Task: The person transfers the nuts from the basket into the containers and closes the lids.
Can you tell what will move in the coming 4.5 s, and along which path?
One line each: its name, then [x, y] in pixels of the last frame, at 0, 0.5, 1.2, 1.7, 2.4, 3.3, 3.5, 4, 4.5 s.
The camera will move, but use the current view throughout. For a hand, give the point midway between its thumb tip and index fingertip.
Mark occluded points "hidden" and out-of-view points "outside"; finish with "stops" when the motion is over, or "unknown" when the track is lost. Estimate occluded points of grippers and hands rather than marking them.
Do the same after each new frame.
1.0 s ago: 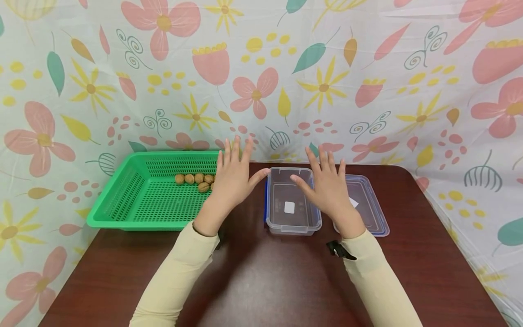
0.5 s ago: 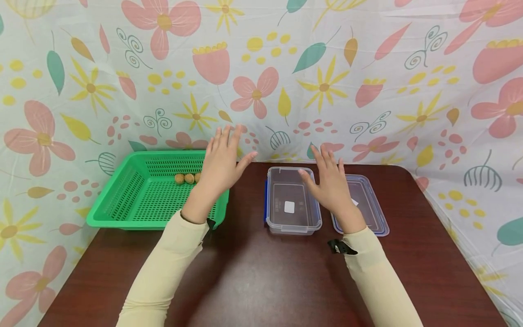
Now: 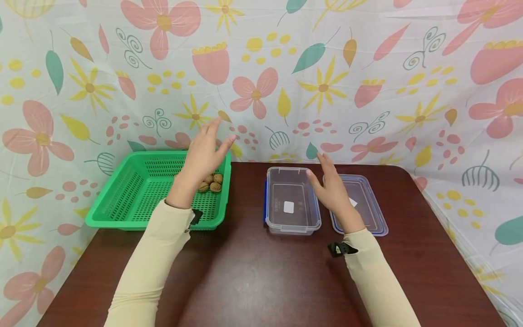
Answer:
brown walnut: [179, 179] [179, 179] [179, 179] [179, 179] [179, 179] [178, 180] [179, 181] [176, 172] [176, 160]
left hand: [236, 127] [211, 115] [194, 118] [186, 140] [186, 167] [188, 179] [188, 179] [185, 171] [185, 158]
right hand: [321, 163] [327, 169] [325, 184] [323, 187] unknown

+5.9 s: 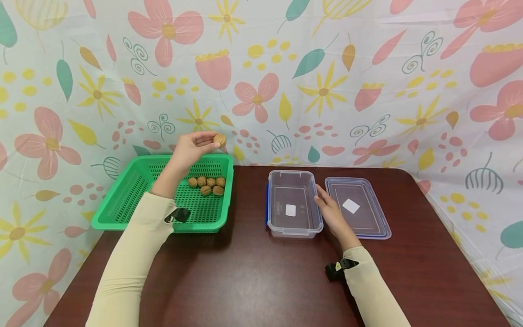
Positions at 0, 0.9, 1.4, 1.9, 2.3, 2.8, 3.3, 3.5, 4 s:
brown walnut: [220, 140] [287, 168] [302, 195] [309, 212] [309, 215] [308, 223] stops
left hand: [227, 139] [295, 167] [311, 195] [318, 211] [319, 215] [319, 217] [316, 204] [311, 191] [280, 157]

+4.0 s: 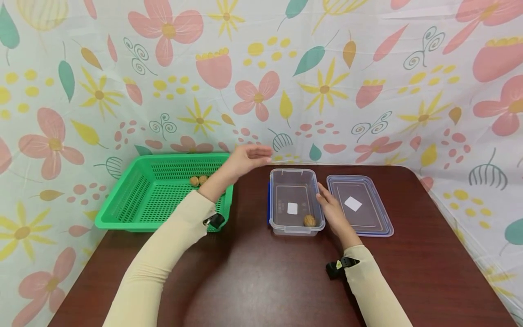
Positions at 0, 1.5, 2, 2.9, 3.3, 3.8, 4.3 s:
brown walnut: [195, 182] [195, 182] [195, 182] [196, 184] [195, 183] [196, 175] [198, 168]
left hand: [280, 155] [206, 162] [202, 174] [206, 182] [206, 182] [205, 174] [207, 165]

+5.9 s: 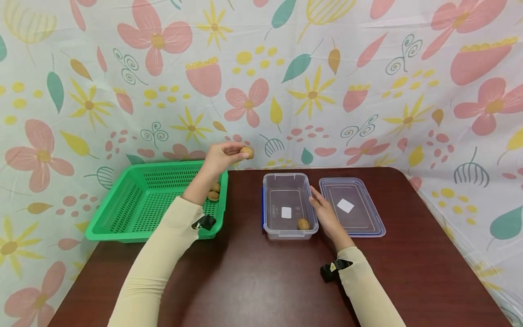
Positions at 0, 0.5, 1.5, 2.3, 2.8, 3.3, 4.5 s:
brown walnut: [247, 153] [276, 167] [299, 205] [303, 213] stops
left hand: [255, 149] [285, 165] [309, 201] [313, 208] [309, 198] [301, 169] [223, 135]

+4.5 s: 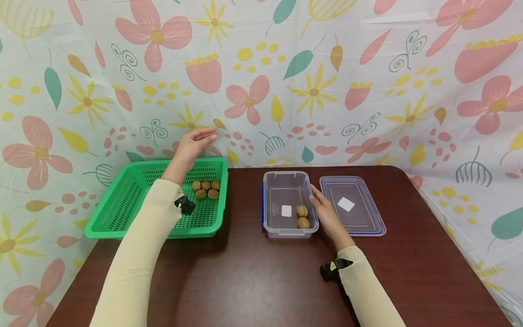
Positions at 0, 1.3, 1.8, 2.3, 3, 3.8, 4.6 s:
brown walnut: [196, 185] [196, 185] [196, 188] [194, 186] [197, 170] [214, 152] [254, 150]
left hand: [223, 133] [204, 178] [204, 187] [205, 183] [206, 168] [222, 150] [263, 148]

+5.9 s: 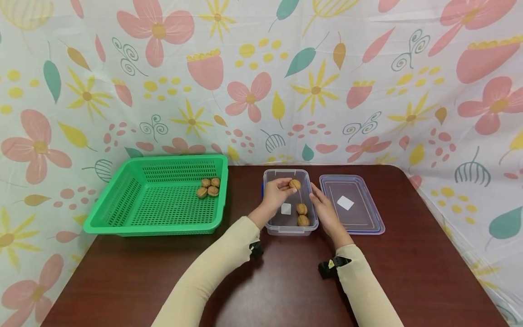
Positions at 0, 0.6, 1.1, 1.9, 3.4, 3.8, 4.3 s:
brown walnut: [295, 184] [298, 192] [300, 196] stops
left hand: [303, 184] [307, 191] [308, 193] [302, 181] [227, 134] [217, 149] [211, 172]

